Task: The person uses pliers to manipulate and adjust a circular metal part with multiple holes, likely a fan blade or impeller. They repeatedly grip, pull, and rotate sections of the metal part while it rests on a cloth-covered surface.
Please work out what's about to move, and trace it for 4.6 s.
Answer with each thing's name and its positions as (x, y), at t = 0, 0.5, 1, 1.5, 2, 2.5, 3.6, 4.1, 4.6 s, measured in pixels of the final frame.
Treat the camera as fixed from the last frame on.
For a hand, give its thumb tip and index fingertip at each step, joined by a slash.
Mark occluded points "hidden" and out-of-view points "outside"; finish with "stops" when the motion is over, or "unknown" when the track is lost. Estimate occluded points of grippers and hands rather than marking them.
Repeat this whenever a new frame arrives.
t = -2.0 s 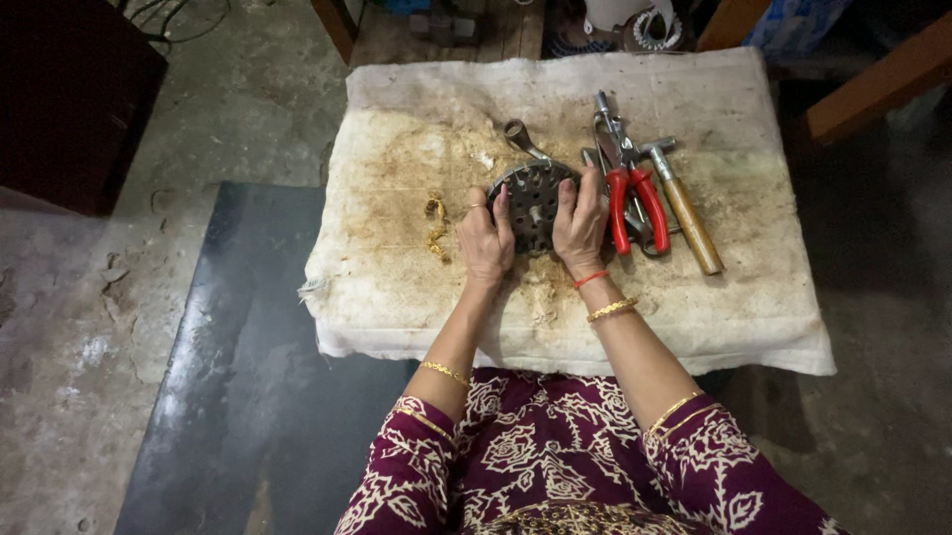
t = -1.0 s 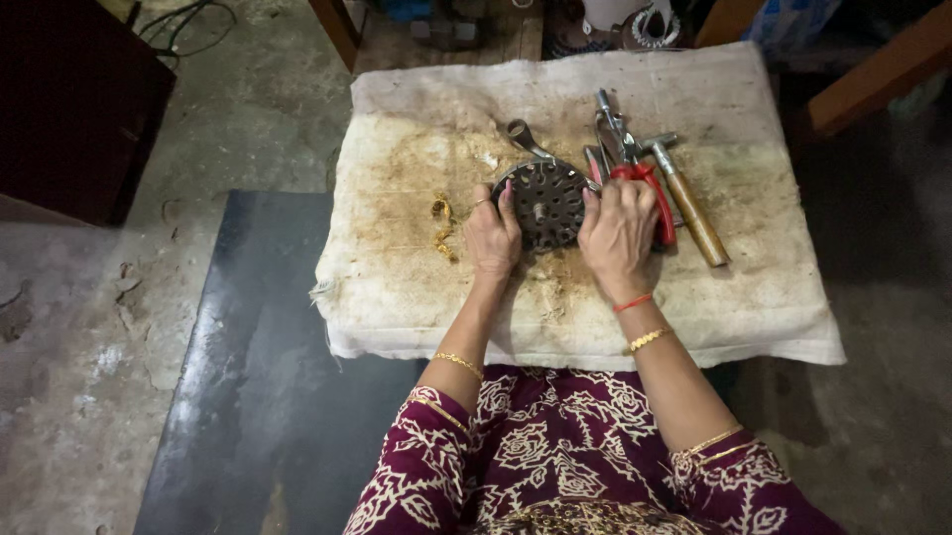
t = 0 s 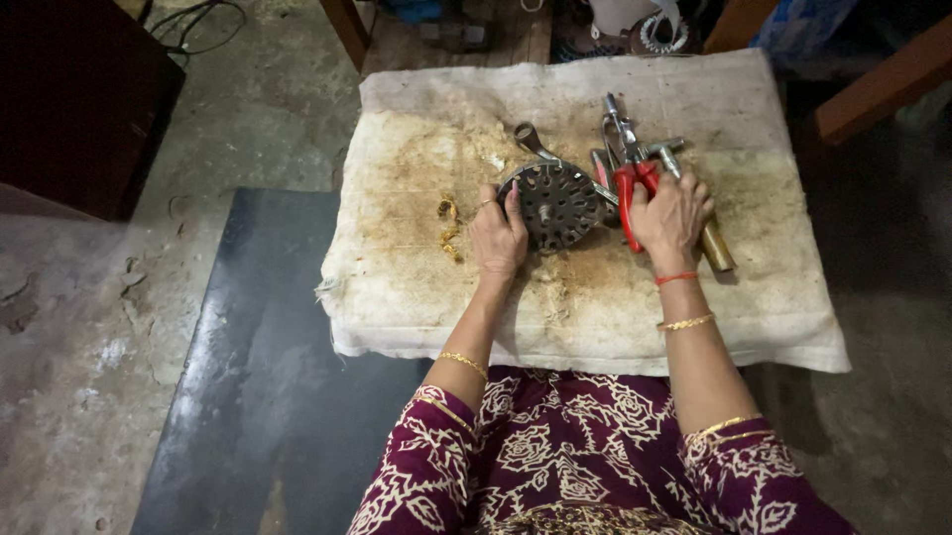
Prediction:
wooden-handled hammer: (695, 207) (695, 207) (688, 205) (701, 201) (666, 220) (628, 242) (631, 234) (625, 236) (616, 241)
right hand: (639, 180)/(677, 158) (643, 175)/(674, 173) (653, 167)/(687, 175) (664, 168)/(676, 183) (644, 191)/(649, 196) (591, 219)/(605, 222) (583, 213)/(607, 210) (584, 217)/(608, 219) (566, 232)/(596, 225)

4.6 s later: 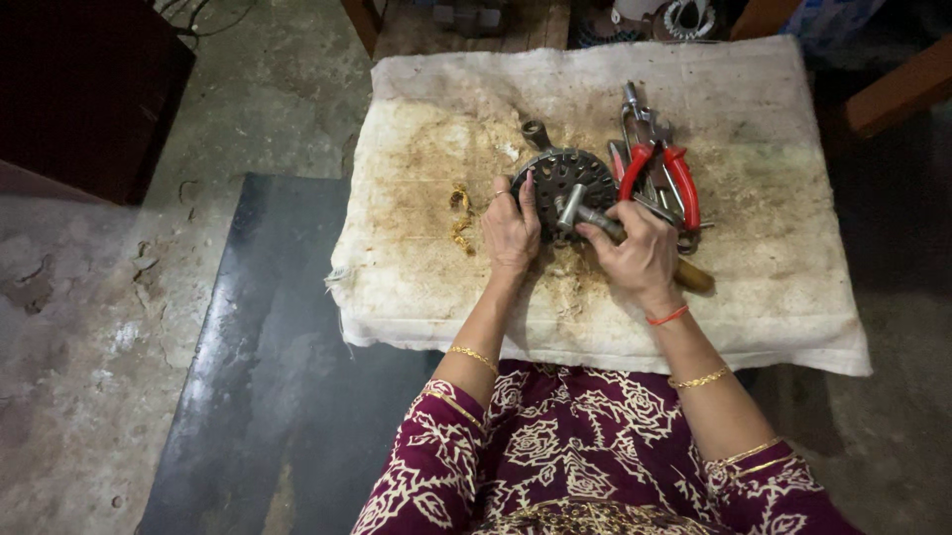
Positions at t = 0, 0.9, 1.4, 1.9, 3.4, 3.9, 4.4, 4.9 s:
wooden-handled hammer: (632, 242) (661, 246) (661, 247) (680, 222) (701, 217) stops
left hand: (528, 179)/(515, 184) (529, 181)/(515, 187) (529, 180)/(515, 187) (530, 179)/(515, 185) (550, 198)/(530, 169) (554, 203)/(523, 179) (548, 205)/(513, 183) (548, 233)/(518, 190)
right hand: (579, 228)/(610, 221) (617, 205)/(643, 219) (613, 207)/(635, 218) (646, 175)/(664, 185) (662, 176)/(682, 180) stops

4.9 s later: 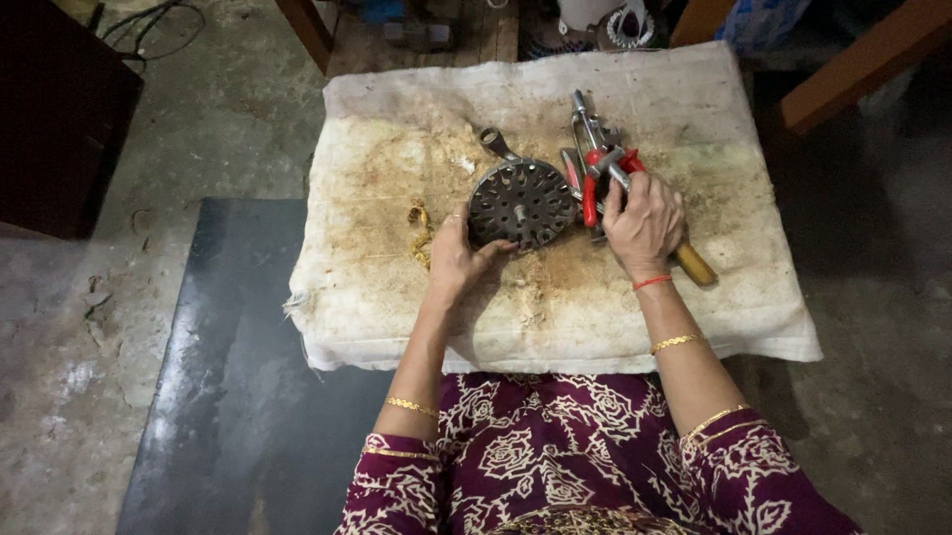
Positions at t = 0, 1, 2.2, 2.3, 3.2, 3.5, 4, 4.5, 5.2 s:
crumpled golden strip: (419, 235) (419, 235) (408, 227) (409, 226) (422, 217) (459, 242) hidden hidden (422, 234)
left hand: (509, 244)/(476, 203) (495, 255)/(463, 214) (487, 252)/(470, 227) (489, 253)/(470, 226) (475, 237)/(435, 188) (479, 244)/(445, 210) (484, 245)/(466, 199) (480, 241)/(457, 221) (408, 213)/(390, 206)

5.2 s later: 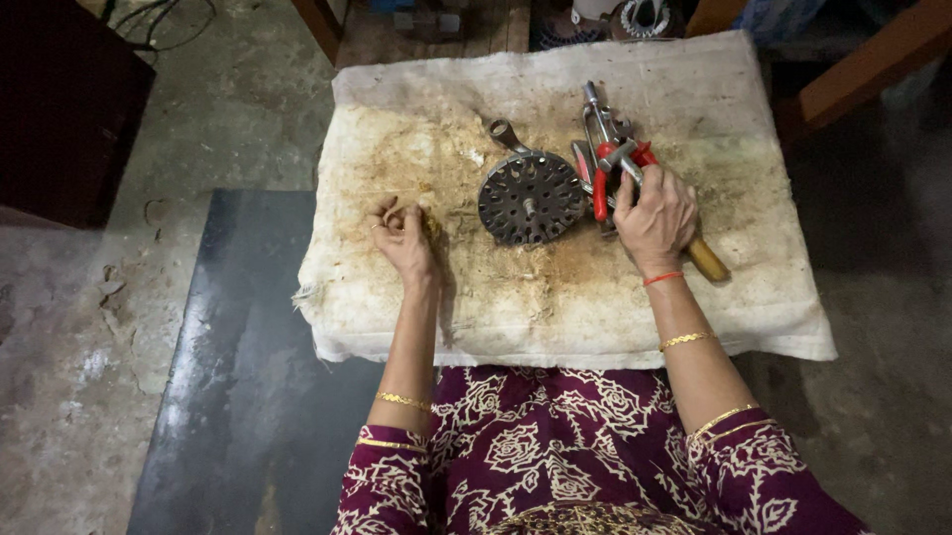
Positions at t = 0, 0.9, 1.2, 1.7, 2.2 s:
left hand: (415, 205)/(397, 198) (470, 213)/(462, 201) (475, 214)/(456, 185) (479, 228)/(472, 191) (475, 215)/(474, 208)

